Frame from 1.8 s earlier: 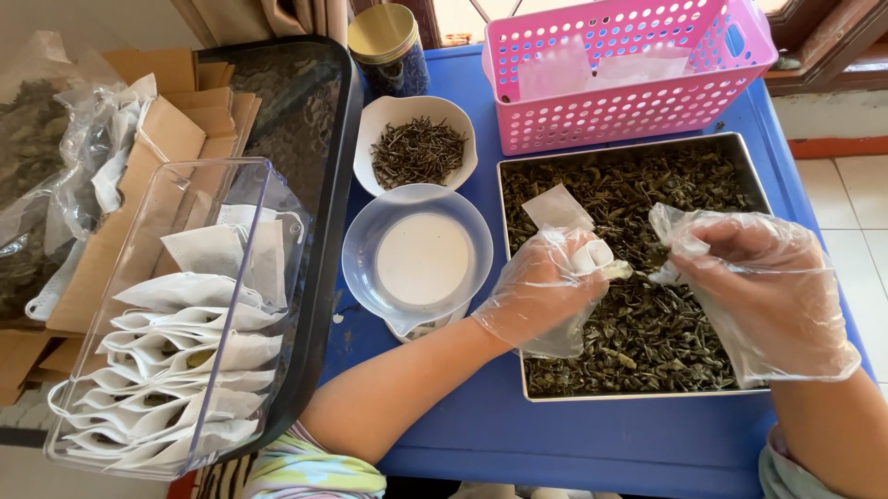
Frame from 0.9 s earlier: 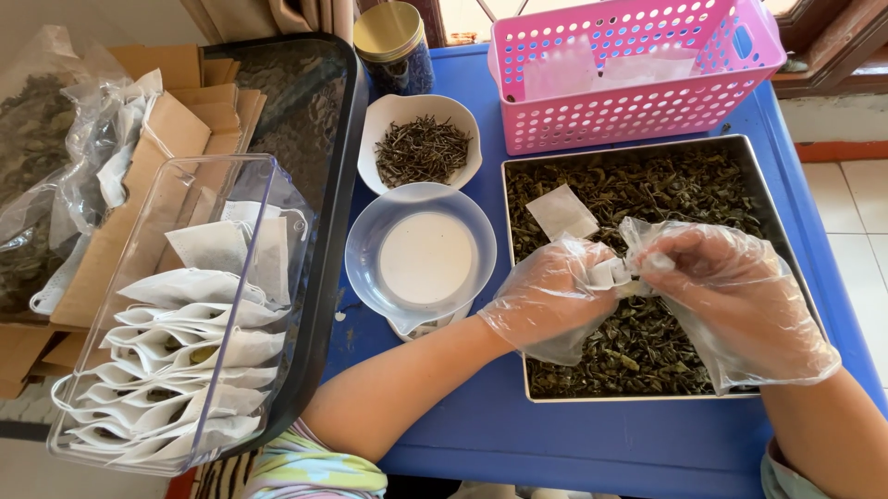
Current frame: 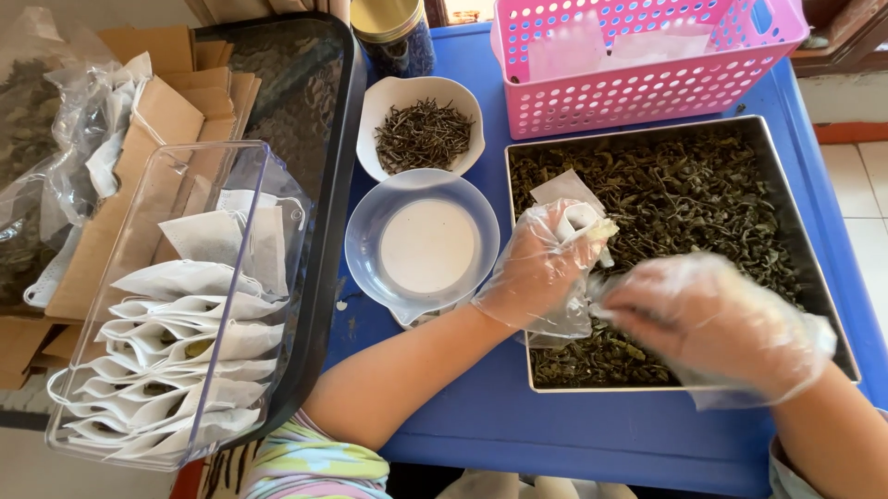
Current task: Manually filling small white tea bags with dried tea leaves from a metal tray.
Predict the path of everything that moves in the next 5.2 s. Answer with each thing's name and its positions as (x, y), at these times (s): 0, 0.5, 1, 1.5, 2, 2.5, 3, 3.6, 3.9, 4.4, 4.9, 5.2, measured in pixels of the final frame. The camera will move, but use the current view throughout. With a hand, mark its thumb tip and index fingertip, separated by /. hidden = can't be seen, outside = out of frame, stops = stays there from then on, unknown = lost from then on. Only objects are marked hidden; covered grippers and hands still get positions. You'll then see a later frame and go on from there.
small white tea bag: (580, 220) (579, 225) (621, 272) (620, 270) (619, 273) (618, 274) (617, 274) (623, 266) (631, 271) stops
left hand: (598, 229)/(601, 251) (607, 234)/(601, 249) (634, 288)/(612, 293) (634, 287)/(609, 291) (649, 289)/(622, 294) (637, 293)/(631, 292) (660, 292)/(630, 294) (659, 285)/(638, 297) (665, 291)/(641, 298) (657, 299)/(629, 299) (655, 295)/(646, 294) (644, 294)/(666, 267)
right hand: (609, 316)/(602, 302) (621, 299)/(606, 278) (679, 271)/(668, 252) (674, 274)/(663, 252) (677, 266)/(678, 250) (665, 279)/(662, 273) (667, 277)/(667, 263) (669, 262)/(675, 250) (701, 247)/(714, 241) (680, 261)/(678, 261) (682, 253)/(675, 257) (653, 281)/(650, 261)

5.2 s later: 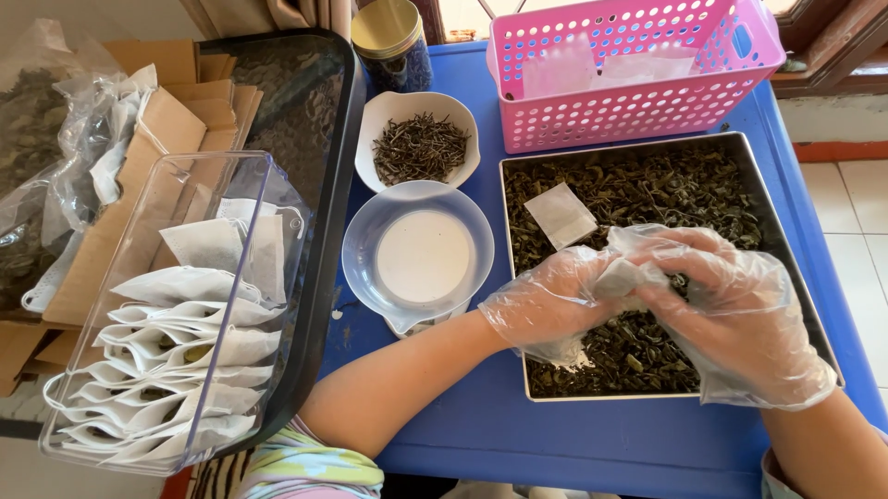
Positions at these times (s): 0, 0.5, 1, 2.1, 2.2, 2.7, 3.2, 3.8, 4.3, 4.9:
small white tea bag: (622, 277) (636, 254) (630, 260) (626, 267) (626, 256) (628, 263) (624, 268) stops
left hand: (635, 301)/(655, 276) (631, 295)/(641, 274) (629, 276)/(587, 300) (626, 280)/(645, 254) (634, 281)/(636, 240) (633, 294)/(640, 269) (630, 289)/(621, 294) (635, 293)/(643, 288) (625, 288)/(625, 286) (627, 274)/(614, 284)
right hand: (644, 288)/(640, 269) (683, 247)/(680, 248) (660, 272)/(651, 254) (642, 289)/(638, 296) (658, 272)/(645, 274) (657, 277)/(650, 268) (655, 274)/(650, 265) (648, 281)/(652, 270) (654, 276)/(652, 271) (657, 266)/(663, 275)

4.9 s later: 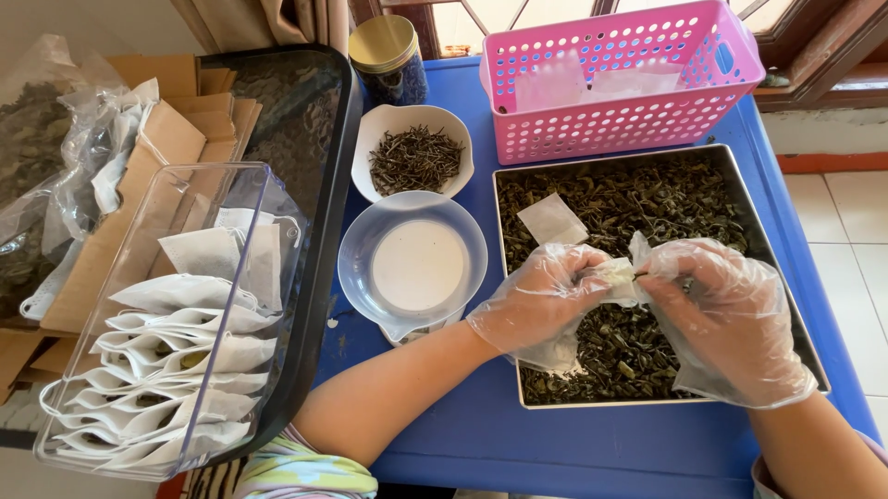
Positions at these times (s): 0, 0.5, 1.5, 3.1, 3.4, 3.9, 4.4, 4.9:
small white tea bag: (610, 276) (615, 279) (607, 281) (397, 250) stops
small white tea bag: (552, 222) (552, 222) (552, 222) (622, 219) (607, 238) (607, 251) (592, 257) (591, 261)
left hand: (616, 283)/(604, 293) (608, 283)/(600, 273) (610, 301)/(618, 278) (609, 308)/(613, 309) (600, 261)/(614, 270) (600, 271)/(606, 271) (587, 260)/(596, 267) (577, 255)/(587, 271)
right hand: (646, 275)/(651, 284) (642, 284)/(650, 281) (645, 300)/(642, 288) (636, 223)/(643, 229) (625, 251)/(645, 268) (618, 257)/(615, 263) (614, 258)/(605, 270) (641, 270)/(617, 262)

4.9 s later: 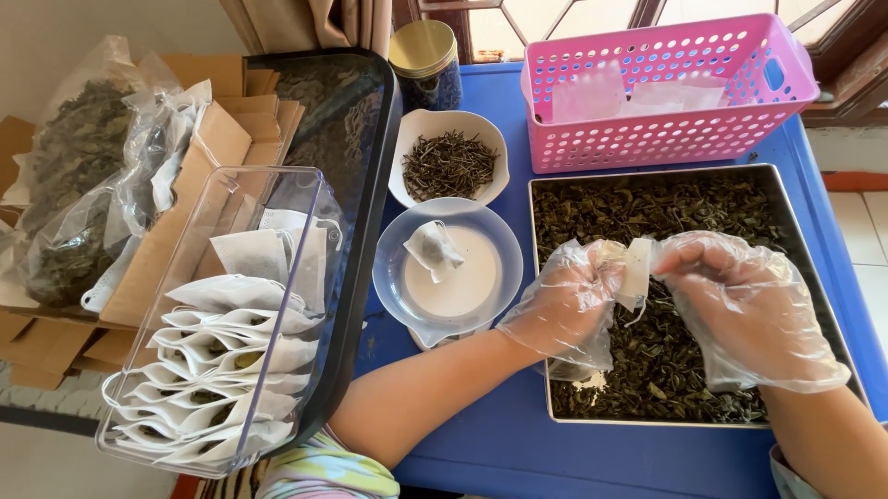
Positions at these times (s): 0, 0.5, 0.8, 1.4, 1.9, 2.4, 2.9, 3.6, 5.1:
small white tea bag: (635, 272) (642, 258) (639, 260) (641, 253) (634, 255) (636, 260) (624, 267) (632, 275) (642, 277)
left hand: (621, 265)/(630, 281) (625, 270)/(620, 265) (637, 277)/(642, 267) (642, 276)/(640, 279) (634, 275)/(631, 274) (635, 274)/(627, 277) (622, 268)/(613, 277) (632, 273)/(618, 292) (638, 279)/(626, 298)
right hand: (685, 283)/(661, 273) (662, 269)/(654, 272) (651, 279)/(642, 279) (644, 277)/(643, 266) (639, 285)/(635, 271) (659, 275)/(650, 271) (641, 292)/(625, 279) (636, 300)/(636, 292) (639, 305)/(615, 284)

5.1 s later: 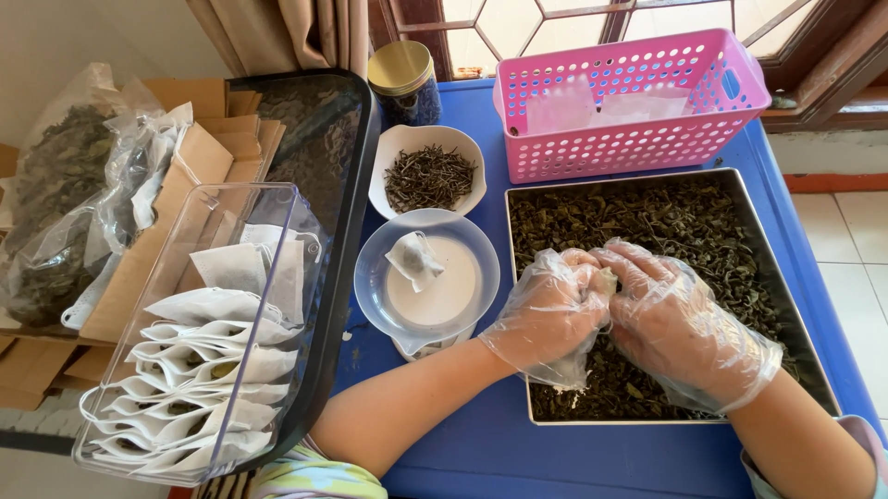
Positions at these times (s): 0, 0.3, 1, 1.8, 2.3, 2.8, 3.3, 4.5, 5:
small white tea bag: (606, 280) (606, 268) (605, 296) (586, 276) (593, 285) (600, 292) (599, 293) (550, 258) (599, 291)
left hand: (604, 283)/(595, 301) (605, 285)/(613, 290) (634, 316)/(637, 294) (611, 290)/(590, 302) (611, 298)/(594, 304) (637, 303)/(591, 319) (635, 303)/(599, 313) (584, 276)/(567, 267) (631, 298)/(596, 317)
right hand: (610, 308)/(586, 289) (601, 302)/(608, 297) (604, 309)/(607, 301) (645, 272)/(639, 248) (660, 257)/(661, 240) (646, 284)/(642, 255) (660, 262)/(663, 242) (582, 354)/(574, 340) (657, 273)/(643, 254)

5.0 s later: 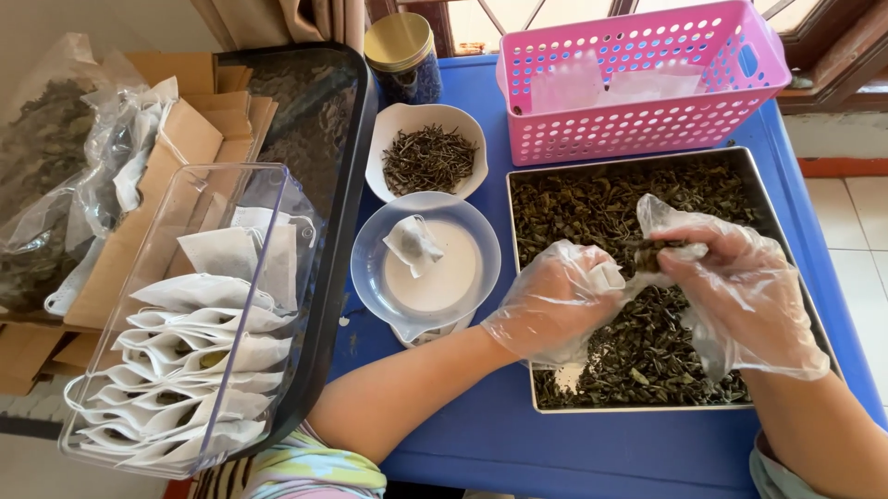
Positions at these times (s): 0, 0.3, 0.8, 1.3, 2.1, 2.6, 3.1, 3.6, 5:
left hand: (638, 285)/(601, 303) (622, 292)/(601, 301) (617, 296)/(598, 304) (626, 292)/(608, 301) (628, 299)/(601, 319) (627, 303)/(591, 322) (624, 300)/(602, 308) (624, 303)/(606, 315) (630, 301)/(593, 328)
right hand: (666, 258)/(652, 239) (654, 269)/(658, 235) (642, 279)/(640, 259) (650, 279)/(639, 254) (649, 286)/(640, 258) (665, 282)/(661, 264) (637, 282)/(638, 271) (634, 285)/(632, 274) (661, 277)/(659, 266)

